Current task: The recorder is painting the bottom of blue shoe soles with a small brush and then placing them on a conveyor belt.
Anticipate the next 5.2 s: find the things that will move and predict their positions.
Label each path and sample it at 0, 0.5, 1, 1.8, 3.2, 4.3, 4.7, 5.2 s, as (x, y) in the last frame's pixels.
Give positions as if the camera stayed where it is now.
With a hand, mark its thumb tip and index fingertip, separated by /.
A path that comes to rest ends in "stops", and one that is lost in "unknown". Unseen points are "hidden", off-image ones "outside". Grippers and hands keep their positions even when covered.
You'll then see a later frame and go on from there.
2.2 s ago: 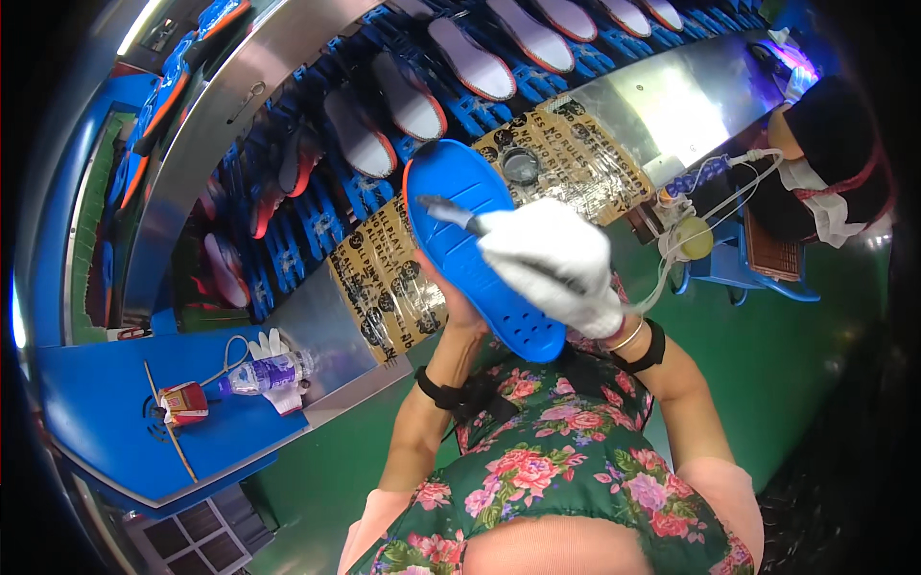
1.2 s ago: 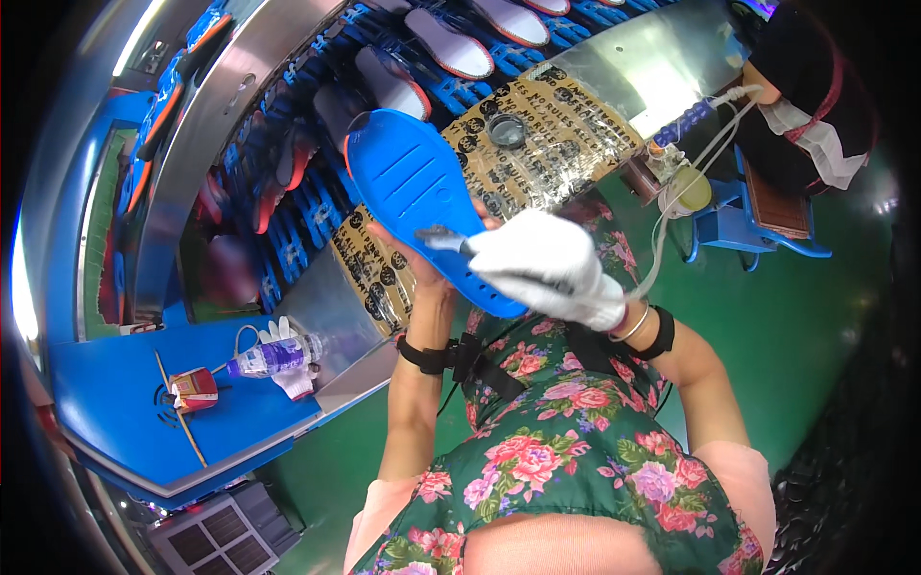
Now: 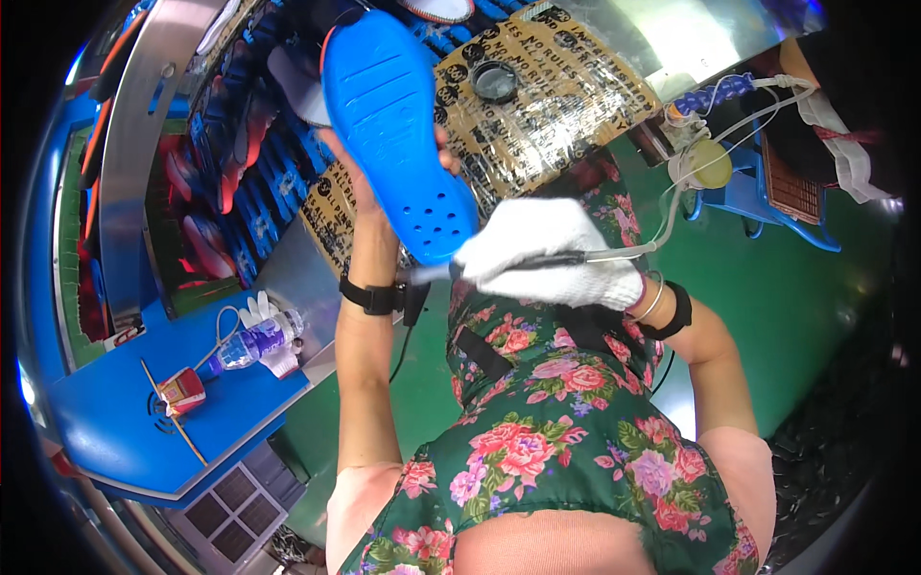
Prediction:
small glue brush with tube: (492, 266) (491, 261) (513, 193) (501, 175) (489, 178) (480, 235) (476, 266) (481, 274)
blue shoe sole with orange edge: (399, 144) (444, 150) (398, 146) (467, 194) (414, 155) (379, 121) (382, 107) (416, 110)
left hand: (307, 145)/(419, 97) (355, 110)/(470, 117) (344, 142)/(414, 106) (412, 214)/(500, 184) (381, 182)/(441, 128) (332, 162)/(413, 93) (316, 141)/(414, 77) (317, 122)/(430, 74)
right hand: (490, 286)/(480, 273) (487, 278)/(470, 275) (517, 201)/(503, 184) (507, 190)/(494, 154) (487, 196)/(476, 177) (472, 257)/(458, 246) (471, 276)/(461, 264) (486, 284)/(466, 275)

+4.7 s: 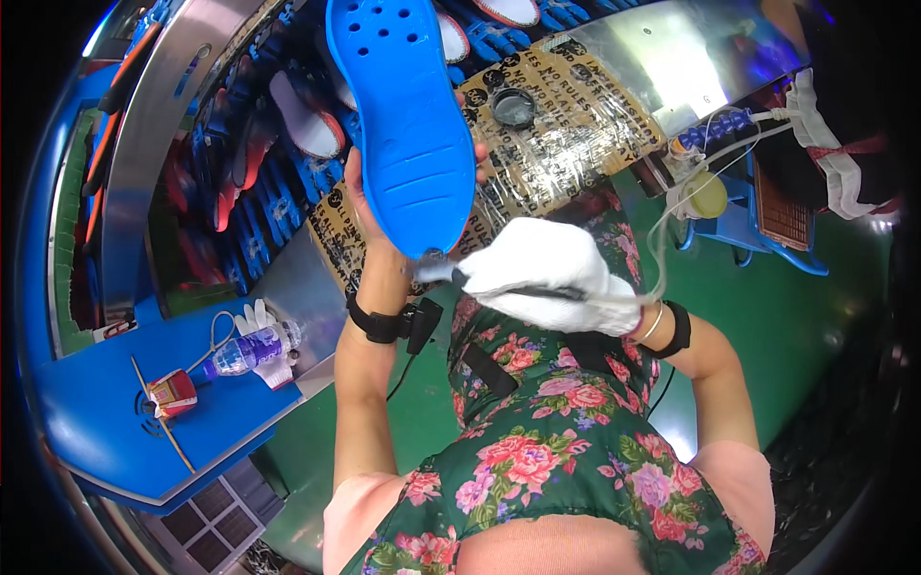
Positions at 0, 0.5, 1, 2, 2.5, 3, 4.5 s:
small glue brush with tube: (497, 283) (502, 290) (492, 268) (553, 139) (536, 164) (574, 144) (535, 143)
blue shoe sole with orange edge: (406, 122) (440, 129) (429, 109) hidden outside stops
left hand: (340, 148)/(440, 95) (346, 129)/(459, 95) (349, 129)/(448, 97) (67, 141)/outside (108, 64)/(136, 40) unknown
right hand: (490, 292)/(483, 280) (506, 300)/(490, 290) (487, 286)/(476, 269) (561, 144)/(551, 122) (540, 168)/(531, 152) (566, 147)/(560, 132) (536, 162)/(524, 128)

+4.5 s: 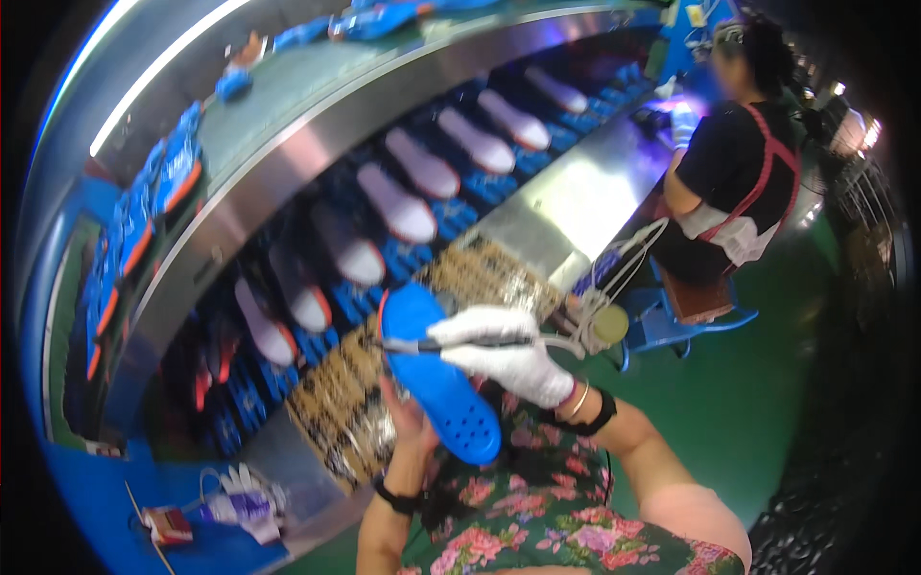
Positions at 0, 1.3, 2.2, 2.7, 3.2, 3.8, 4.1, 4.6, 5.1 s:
small glue brush with tube: (449, 344) (430, 403) (433, 423) (429, 406) (441, 393) (449, 419) (450, 441) (452, 446) (448, 392)
blue shoe sole with orange edge: (436, 374) (403, 372) (360, 361) (395, 356) (380, 370) (367, 367) (371, 365) (395, 367) (366, 359)
left hand: (373, 381)/(431, 350) (354, 388)/(392, 347) (314, 387)/(393, 356) (345, 381)/(393, 340) (331, 386)/(412, 358) (317, 383)/(384, 348) (314, 370)/(385, 338) (335, 354)/(413, 349) (339, 358)/(373, 337)
right hand: (452, 356)/(441, 335) (429, 411)/(416, 399) (432, 426)/(421, 420) (430, 414)/(415, 404) (443, 410)/(433, 400) (446, 427)/(439, 417) (449, 449)/(441, 442) (452, 462)/(441, 460) (452, 395)/(440, 386)

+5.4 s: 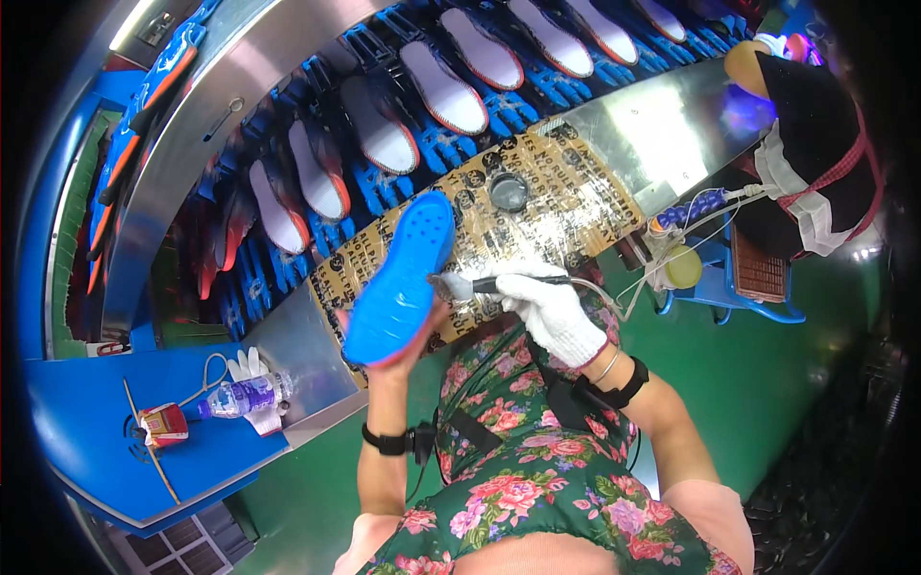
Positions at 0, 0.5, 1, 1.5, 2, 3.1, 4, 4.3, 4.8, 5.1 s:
small glue brush with tube: (504, 285) (489, 264) (464, 288) (491, 276) (475, 326) (490, 331) (491, 357) (494, 358) (508, 244) (578, 258)
blue shoe sole with orange edge: (403, 280) (446, 283) (460, 277) (440, 262) (416, 238) (410, 220) (459, 232) (443, 219) (455, 249) (355, 239)
left hand: (357, 303)/(398, 270) (395, 313)/(473, 267) (421, 313)/(473, 274) (399, 289)/(458, 248) (369, 267)/(449, 213) (357, 254)/(439, 205) (392, 246)/(468, 226) (375, 240)/(456, 222) (406, 261)/(479, 249) (298, 340)/(397, 223)
right hand: (504, 281)/(492, 268) (486, 278)/(477, 252) (465, 300)/(441, 289) (488, 296)/(479, 276) (472, 341)/(459, 331) (480, 356)/(471, 347) (488, 377)/(478, 372) (486, 376)/(478, 367) (502, 259)/(483, 256) (580, 272)/(573, 251)

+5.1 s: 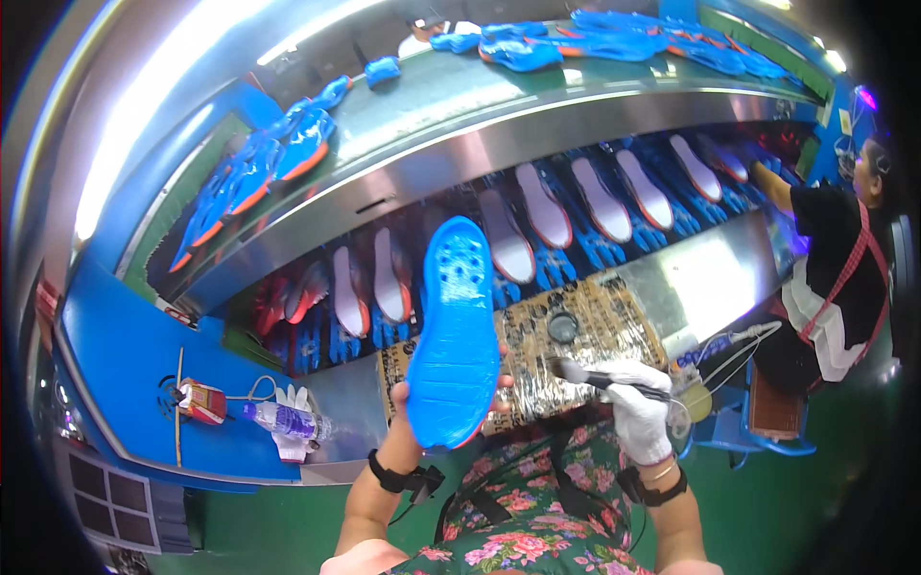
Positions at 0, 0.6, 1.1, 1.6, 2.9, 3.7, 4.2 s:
small glue brush with tube: (607, 381) (568, 389) (570, 373) (586, 376) (534, 359) (506, 390) (522, 374)
blue shoe sole with orange edge: (456, 331) (346, 126) stops
blue shoe sole with orange edge: (521, 53) (521, 53) (521, 53) (508, 54) (520, 396) (507, 381) (494, 379)
left hand: (393, 384)/(483, 330) (310, 166)/(379, 149) (513, 98)/(483, 81) (525, 74)/(498, 63) (478, 366)/(536, 369) (459, 384)/(514, 363) (438, 376)/(490, 352)
right hand: (607, 392)/(604, 376) (566, 392)/(564, 380) (569, 375)/(566, 366) (584, 377)/(580, 368) (533, 366)/(530, 346) (511, 400)/(502, 380) (515, 396)/(511, 380)

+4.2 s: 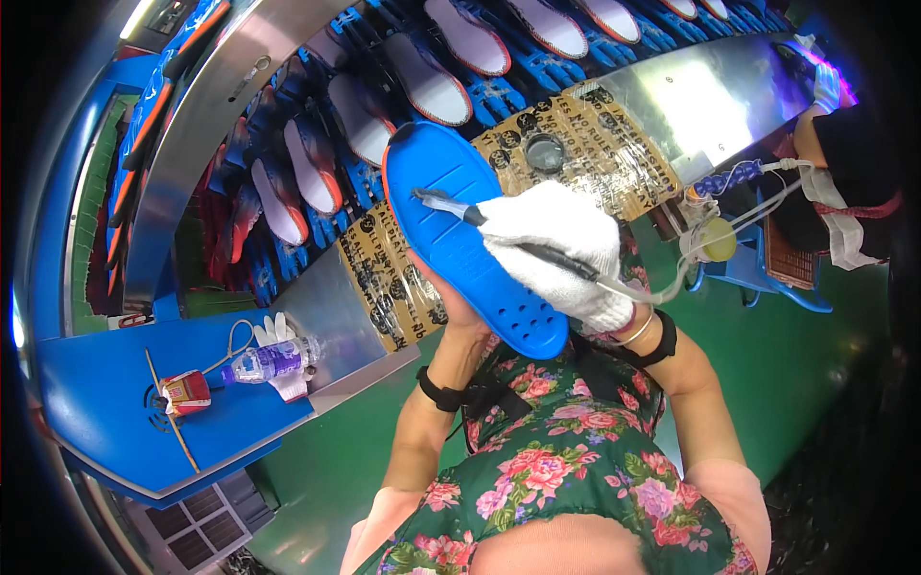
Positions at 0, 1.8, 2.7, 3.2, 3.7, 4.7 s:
small glue brush with tube: (501, 231) (509, 319) (532, 248) (517, 237) (502, 207) (501, 252)
blue shoe sole with orange edge: (469, 240) (418, 208) (428, 197) (469, 261) (478, 244) (453, 232)
left hand: (400, 254)/(459, 205) (351, 227)/(442, 196) (404, 204)/(431, 179) (423, 280)/(482, 247) (443, 275)/(505, 233) (421, 254)/(473, 210)
right hand: (499, 263)/(487, 244) (504, 327)/(496, 321) (535, 248)/(524, 236) (519, 239)/(509, 222) (505, 222)/(498, 196) (494, 276)/(481, 259)

